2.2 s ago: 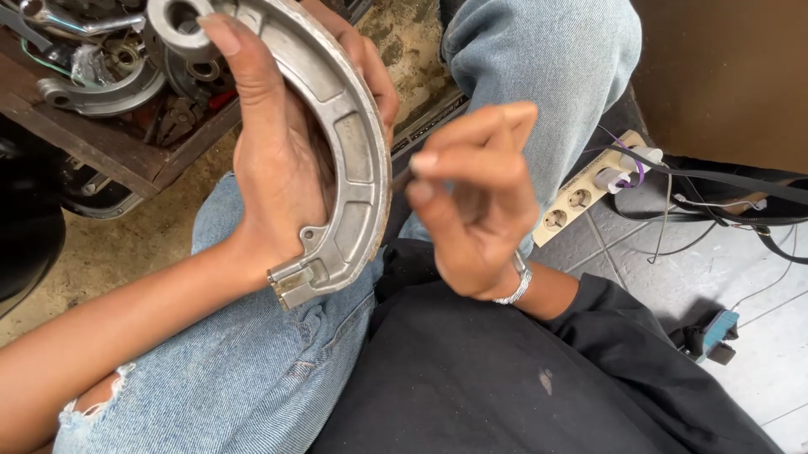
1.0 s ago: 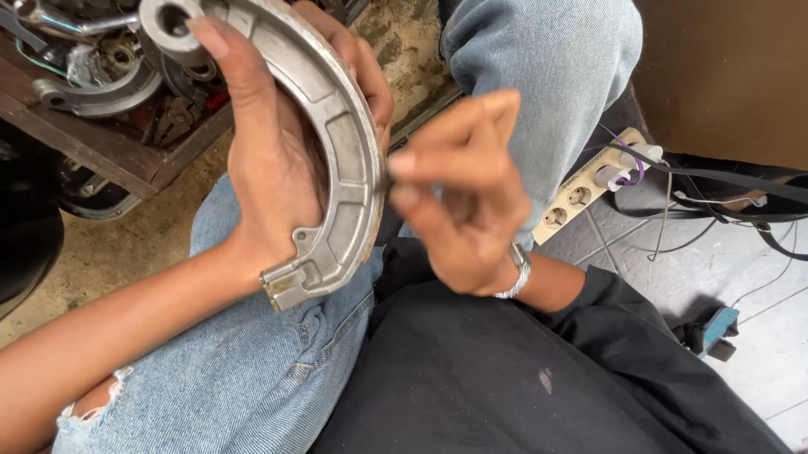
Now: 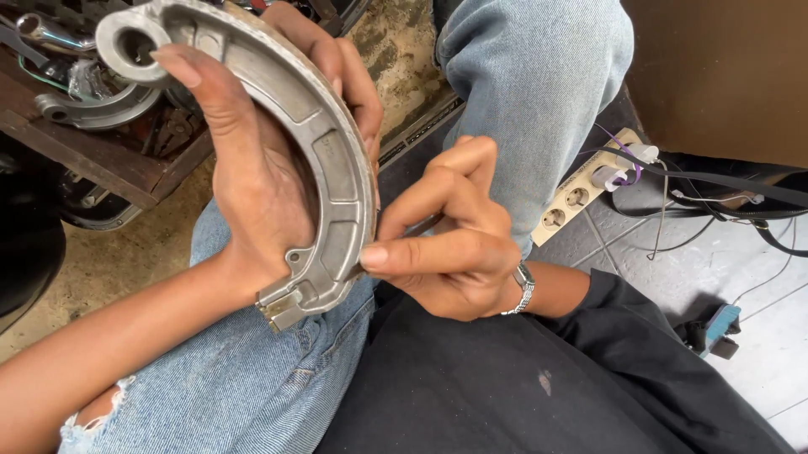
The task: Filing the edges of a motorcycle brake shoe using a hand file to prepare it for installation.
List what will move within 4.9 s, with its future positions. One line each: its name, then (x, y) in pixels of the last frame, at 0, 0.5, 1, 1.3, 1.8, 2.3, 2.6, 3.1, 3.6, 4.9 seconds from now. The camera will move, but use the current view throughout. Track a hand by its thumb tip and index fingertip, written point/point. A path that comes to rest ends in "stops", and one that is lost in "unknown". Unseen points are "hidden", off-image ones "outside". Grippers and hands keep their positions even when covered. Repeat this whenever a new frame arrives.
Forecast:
curved silver brake shoe: (323, 143) (294, 139) (259, 43) outside outside outside (165, 15) (146, 12) (163, 7) outside
small thin metal hand file: (417, 228) outside outside outside outside outside outside outside outside outside
left hand: (172, 89)/(327, 86) (90, 78)/(327, 91) outside/(335, 16) unknown
right hand: (368, 270)/(367, 265) outside unknown

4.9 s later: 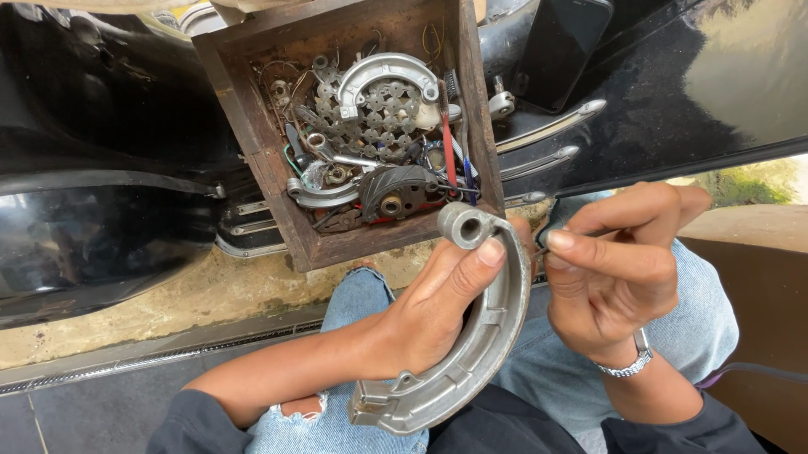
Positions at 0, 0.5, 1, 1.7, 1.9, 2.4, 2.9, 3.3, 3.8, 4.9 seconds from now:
curved silver brake shoe: (497, 328) (500, 329) (503, 329) (504, 329) (500, 330) (497, 322) (498, 325) (492, 324) (489, 318) (463, 300)
small thin metal hand file: (543, 250) (552, 267) (544, 269) (549, 263) (549, 264) (565, 271) (541, 268) (538, 257) (530, 252) (533, 273)
left hand: (490, 239)/(527, 280) (494, 242)/(532, 289) (498, 243)/(529, 285) (501, 245)/(541, 287) (506, 242)/(543, 296) (491, 242)/(539, 273) (501, 245)/(538, 276) (501, 250)/(529, 273) (489, 233)/(530, 256) (433, 217)/(480, 258)
right hand: (552, 237)/(561, 245) (566, 267)/(563, 259) (558, 271)/(558, 266) (560, 260)/(559, 259) (562, 267)/(559, 262) (541, 264)/(531, 285) (544, 249)/(552, 263) (548, 238)/(554, 249) (534, 236)/(543, 244) (500, 270)/(506, 282)

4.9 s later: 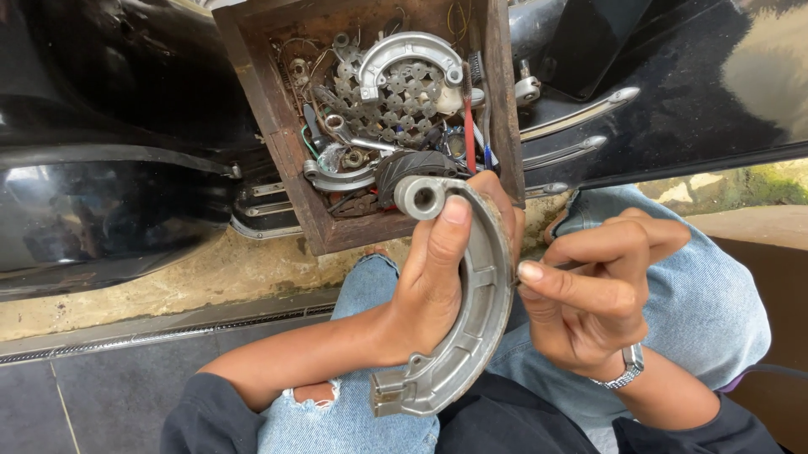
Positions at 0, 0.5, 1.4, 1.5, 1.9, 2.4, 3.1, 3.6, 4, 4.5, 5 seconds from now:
small thin metal hand file: (555, 267) (536, 288) (555, 264) (558, 266) (540, 303) (550, 257) (557, 265) (563, 266) (557, 261) (545, 270) (553, 248)
left hand: (457, 205)/(503, 249) (422, 194)/(483, 232) (449, 219)/(500, 256) (449, 216)/(496, 250) (428, 206)/(484, 242) (450, 234)/(491, 259) (463, 230)/(501, 264) (465, 223)/(502, 258) (456, 222)/(488, 257) (436, 207)/(478, 242) (450, 218)/(490, 250)
right hand: (520, 263)/(526, 276) (501, 289)/(509, 295) (523, 261)/(530, 271) (520, 265)/(526, 277) (512, 287)/(507, 314) (518, 251)/(519, 264) (536, 276)/(538, 272) (540, 254)/(539, 278) (525, 261)/(526, 266) (513, 264)/(512, 278) (524, 256)/(530, 251)

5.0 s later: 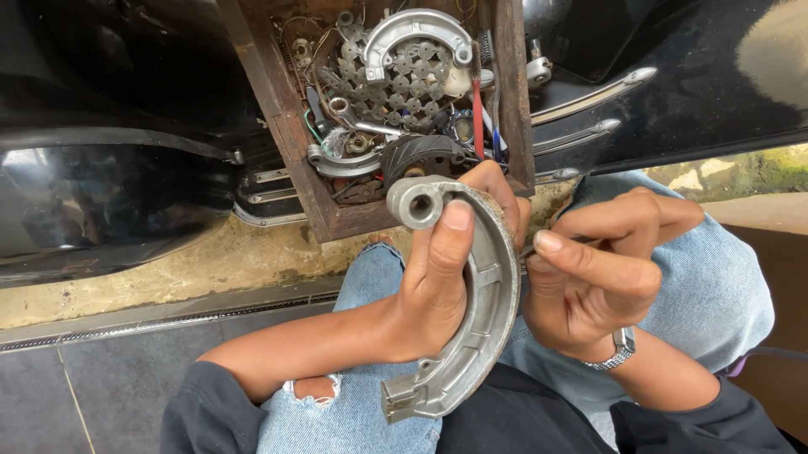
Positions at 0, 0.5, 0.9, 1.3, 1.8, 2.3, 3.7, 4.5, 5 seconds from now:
curved silver brake shoe: (495, 289) (489, 285) (492, 283) (497, 284) (492, 284) (494, 287) (479, 274) (478, 265) (469, 269)
small thin metal hand file: (571, 240) (565, 250) (565, 260) (573, 242) (563, 249) (565, 252) (557, 239) (556, 241) (547, 250)
left hand: (464, 207)/(504, 241) (459, 206)/(496, 236) (457, 208)/(494, 237) (459, 204)/(501, 238) (460, 207)/(495, 240) (456, 209)/(495, 233) (430, 207)/(479, 232) (424, 199)/(475, 222) (408, 205)/(464, 219)
right hand: (539, 248)/(546, 243) (527, 247)/(531, 252) (527, 255)/(529, 269) (530, 235)/(533, 242) (526, 242)/(531, 252) (523, 248)/(531, 254) (517, 231)/(521, 242) (517, 230)/(519, 243) (507, 240)/(511, 255)

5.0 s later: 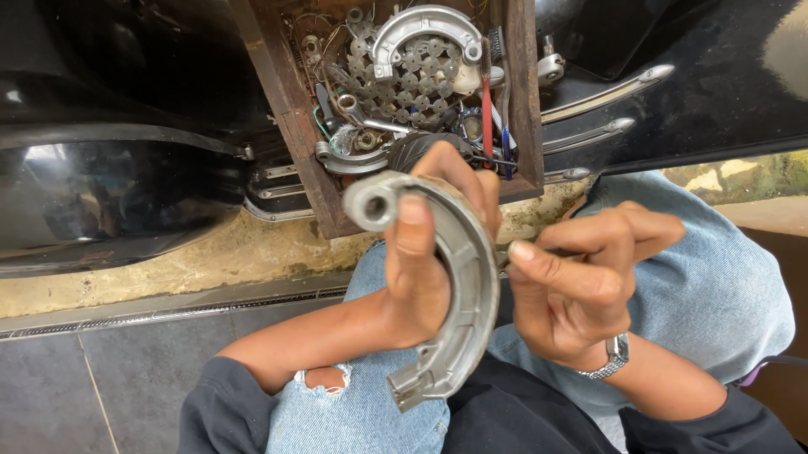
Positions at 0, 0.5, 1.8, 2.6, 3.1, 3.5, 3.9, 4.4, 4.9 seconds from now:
curved silver brake shoe: (471, 271) (491, 273) (487, 275) (481, 274) (467, 282) (476, 292) (493, 299) (478, 286) (479, 281)
small thin metal hand file: (553, 252) (570, 243) (556, 231) (503, 238) (495, 235) (519, 254) (571, 243) (565, 246) (565, 245)
left hand: (410, 206)/(468, 220) (446, 210)/(490, 229) (441, 209)/(477, 223) (415, 229)/(471, 224) (404, 228)/(461, 232) (415, 234)/(477, 243) (450, 239)/(491, 251) (429, 215)/(477, 234) (429, 211)/(479, 227)
right hand: (513, 241)/(516, 257) (529, 231)/(533, 241) (516, 233)/(525, 237) (504, 230)/(516, 236) (501, 221)/(510, 233) (527, 238)/(538, 246) (534, 240)/(534, 246) (523, 237)/(528, 248) (521, 230)/(525, 246)

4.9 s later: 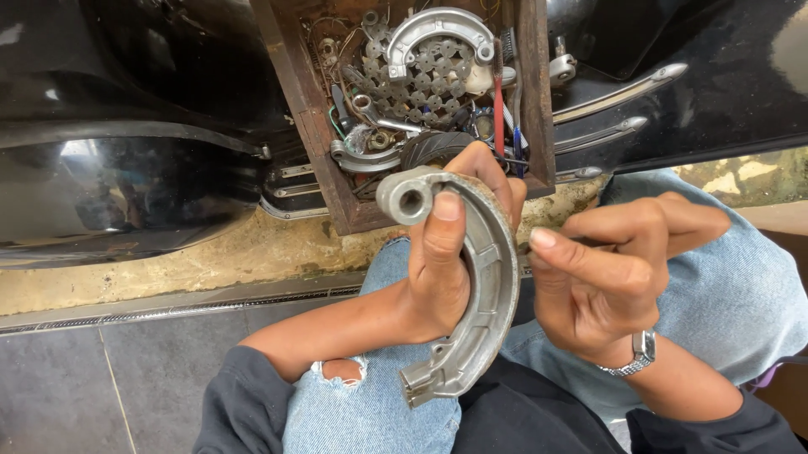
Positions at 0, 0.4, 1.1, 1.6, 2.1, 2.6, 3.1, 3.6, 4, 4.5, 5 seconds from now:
curved silver brake shoe: (494, 271) (486, 268) (495, 265) (493, 266) (486, 257) (487, 259) (479, 255) (495, 256) (500, 261) (499, 262) (489, 257)
small thin metal hand file: (578, 241) (564, 253) (573, 234) (564, 238) (559, 247) (513, 232) (508, 252) (521, 255) (527, 233) (529, 227) (562, 245)
left hand: (447, 202)/(494, 221) (433, 197)/(482, 221) (450, 194)/(495, 219) (448, 195)/(491, 222) (429, 191)/(483, 215) (432, 189)/(488, 218) (423, 183)/(480, 210) (444, 191)/(497, 217) (451, 189)/(506, 220) (454, 187)/(504, 217) (435, 185)/(487, 210)
right hand: (535, 226)/(538, 242) (523, 243)/(528, 255) (537, 222)/(538, 231) (530, 230)/(532, 243) (518, 241)/(522, 249) (520, 221)/(529, 231) (513, 240)/(520, 248) (523, 242)/(534, 250) (532, 217)/(538, 227) (537, 210)/(540, 222) (530, 237)/(530, 248)

